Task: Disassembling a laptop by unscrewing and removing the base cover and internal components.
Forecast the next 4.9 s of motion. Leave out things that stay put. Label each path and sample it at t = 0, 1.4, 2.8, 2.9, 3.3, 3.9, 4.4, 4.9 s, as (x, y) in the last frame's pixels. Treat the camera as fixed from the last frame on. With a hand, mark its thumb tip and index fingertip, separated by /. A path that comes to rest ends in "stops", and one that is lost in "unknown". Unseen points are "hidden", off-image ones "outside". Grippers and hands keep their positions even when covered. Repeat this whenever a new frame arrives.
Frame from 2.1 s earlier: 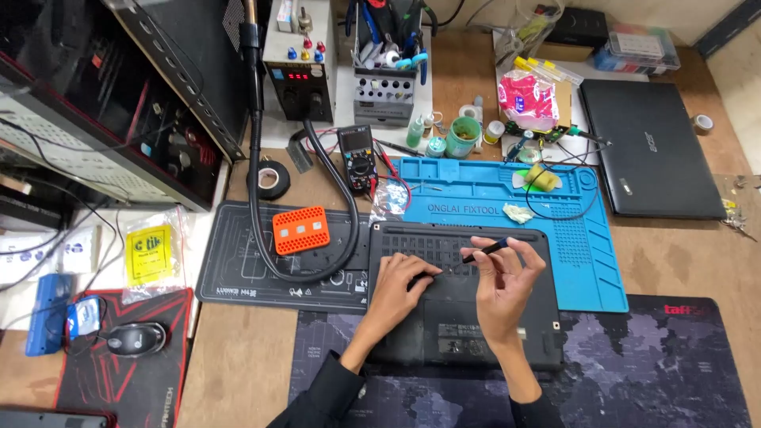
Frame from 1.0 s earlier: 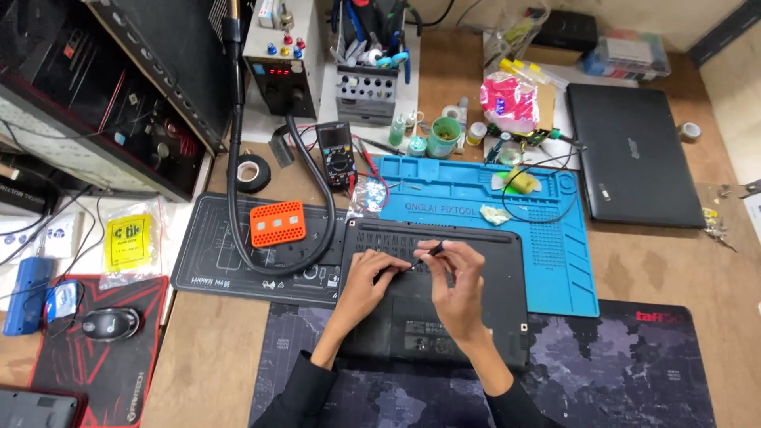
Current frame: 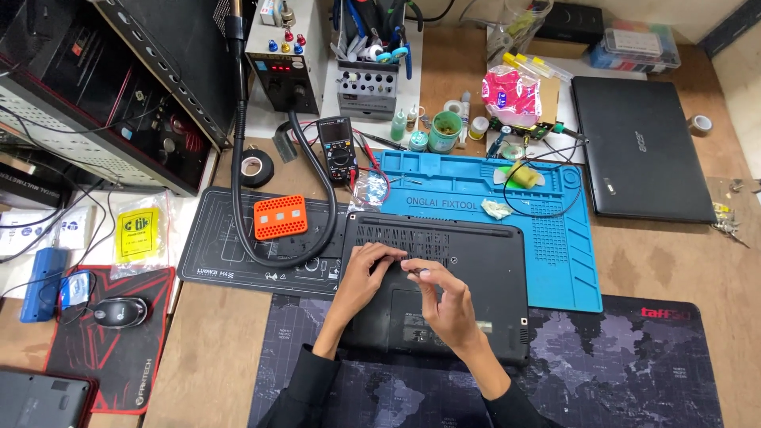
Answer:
black precision screwdriver: (415, 270) (421, 254) (419, 252) (412, 254) (407, 241) (405, 250) (402, 244) (408, 246)
left hand: (391, 259)/(407, 256) (394, 259)/(406, 258) (404, 265)/(407, 264) (403, 266)/(407, 264) (410, 249)/(421, 252) (407, 254)/(415, 253) (405, 251)/(418, 249) (412, 254)/(425, 252)
right hand: (415, 275)/(421, 270) (415, 258)/(439, 248) (412, 257)/(431, 241) (404, 260)/(420, 247) (404, 245)/(405, 238) (407, 250)/(404, 245) (400, 249)/(405, 245) (406, 249)/(416, 245)

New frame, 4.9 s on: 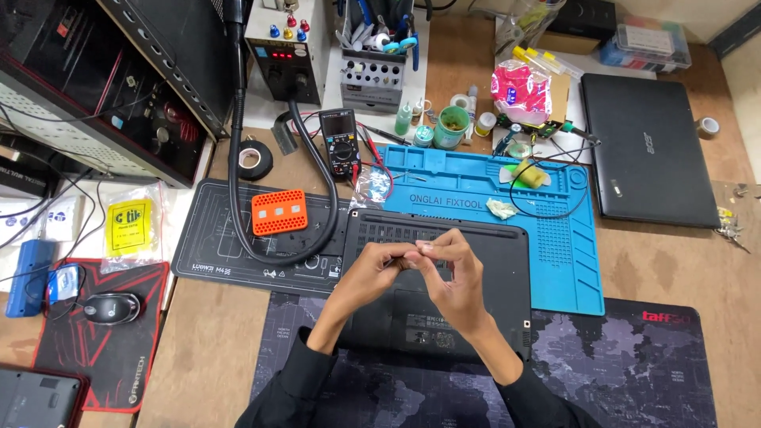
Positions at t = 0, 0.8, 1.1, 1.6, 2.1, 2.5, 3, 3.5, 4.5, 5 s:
black precision screwdriver: (414, 252) (413, 252) (414, 245) (408, 242) (415, 252) (413, 249) (416, 250) (404, 247) (467, 235) (527, 246)
left hand: (418, 260)/(431, 258) (414, 259)/(424, 252) (419, 259)/(428, 256) (425, 257)/(409, 256) (412, 256)/(411, 260) (421, 259)/(422, 257) (428, 258)/(420, 256) (420, 261)/(410, 258) (400, 279)/(397, 262) (424, 272)/(422, 274)
right hand: (412, 256)/(423, 252) (418, 255)/(417, 250) (416, 247)/(422, 243) (413, 255)/(420, 246) (408, 265)/(424, 249) (413, 254)/(410, 248) (430, 253)/(428, 251) (405, 260)/(410, 249) (472, 237)/(505, 216) (536, 242)/(548, 225)

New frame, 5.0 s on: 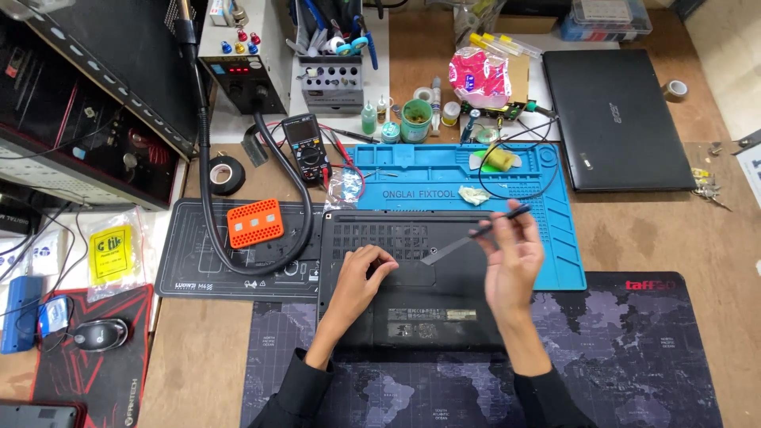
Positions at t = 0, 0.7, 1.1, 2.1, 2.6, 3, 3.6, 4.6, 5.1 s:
black precision screwdriver: (492, 226) (508, 220) (508, 216) (428, 171) (406, 141) (407, 142) (393, 150) (337, 222) (329, 233)
left hand: (398, 264)/(397, 266) (387, 198)/(383, 198) (381, 156)/(381, 159) (383, 164)/(384, 161) (383, 153)/(380, 153) (382, 153)/(382, 150) (380, 157)/(378, 158) (307, 229)/(316, 222) (312, 239)/(324, 232)
right hand: (499, 220)/(511, 203) (506, 224)/(506, 213) (506, 222)/(506, 214) (426, 176)/(425, 168) (395, 163)/(397, 149) (396, 162)/(399, 150) (394, 158)/(390, 155) (343, 221)/(350, 193) (338, 229)/(341, 213)

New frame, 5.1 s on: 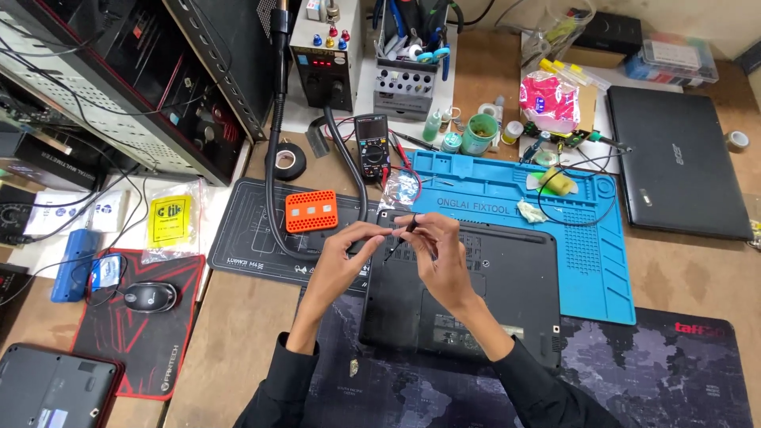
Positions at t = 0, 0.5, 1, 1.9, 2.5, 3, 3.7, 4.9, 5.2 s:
black precision screwdriver: (402, 235) (394, 242) (388, 238) (381, 244) (375, 246) (384, 242) stops
left hand: (383, 238)/(395, 234) (390, 248)/(404, 243) (388, 249)/(409, 248) (380, 252)/(395, 259) (387, 252)/(396, 243) (385, 251)/(395, 252) (392, 244)/(394, 247) (403, 244)/(393, 246) (401, 250)/(407, 239)
right hand: (409, 232)/(419, 217) (396, 245)/(403, 232) (387, 234)/(395, 231) (379, 242)/(379, 239) (379, 244)/(372, 242) (383, 242)/(386, 237) (387, 235)/(389, 233) (384, 247)/(392, 230) (386, 238)/(386, 238)

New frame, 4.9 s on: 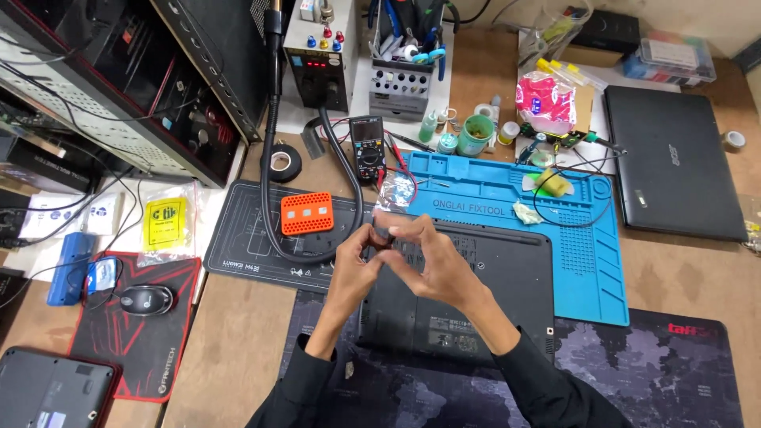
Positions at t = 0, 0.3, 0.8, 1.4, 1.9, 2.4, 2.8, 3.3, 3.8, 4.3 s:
black precision screwdriver: (383, 237) (380, 241) (377, 242) (380, 237) (378, 234) (378, 237) (414, 230) (534, 203) (541, 215) (540, 215)
left hand: (398, 248)/(388, 250) (396, 255)/(402, 243) (394, 254)/(395, 252) (388, 249)/(393, 250) (387, 250)/(384, 248) (392, 253)/(378, 251) (392, 262)/(393, 251) (436, 251)/(441, 248) (434, 185)/(440, 183) (434, 168)/(445, 170)
right hand: (379, 253)/(386, 236) (380, 244)/(381, 244) (380, 241)/(380, 235) (380, 242)/(380, 230) (376, 248)/(384, 232) (381, 250)/(377, 235) (418, 234)/(416, 216) (536, 210)/(528, 196) (547, 219)/(540, 212) (547, 221)/(539, 213)

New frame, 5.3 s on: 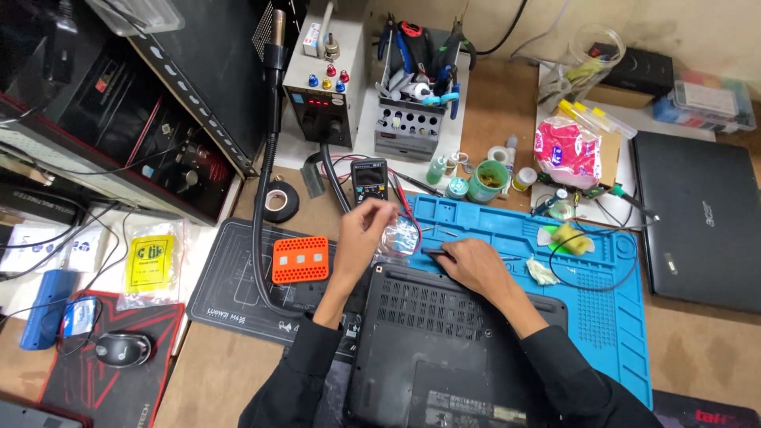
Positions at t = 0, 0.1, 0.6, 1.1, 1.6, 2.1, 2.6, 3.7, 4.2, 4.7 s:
black precision screwdriver: (440, 252) (443, 253) (442, 255) (441, 251) (449, 260) (466, 271) stops
thin metal pry tool: hidden hidden (386, 126) (368, 116) (389, 267) (465, 321) (505, 391) (515, 380) (542, 368) (511, 389)
left hand: (391, 208)/(399, 211) (390, 186)/(397, 188) (381, 126)/(387, 122) (354, 118)/(359, 117) (381, 238)/(379, 239) (455, 309)/(447, 312) (471, 358)/(473, 360) (480, 382)/(484, 347) stops
right hand: (440, 257)/(455, 266) (442, 258)/(460, 263) (439, 255)/(456, 266) (442, 258)/(451, 261) (445, 264)/(442, 255) (481, 340)/(474, 319) (526, 404)/(527, 412) (538, 405)/(512, 408) (528, 393)/(517, 415) (534, 420)/(515, 390)

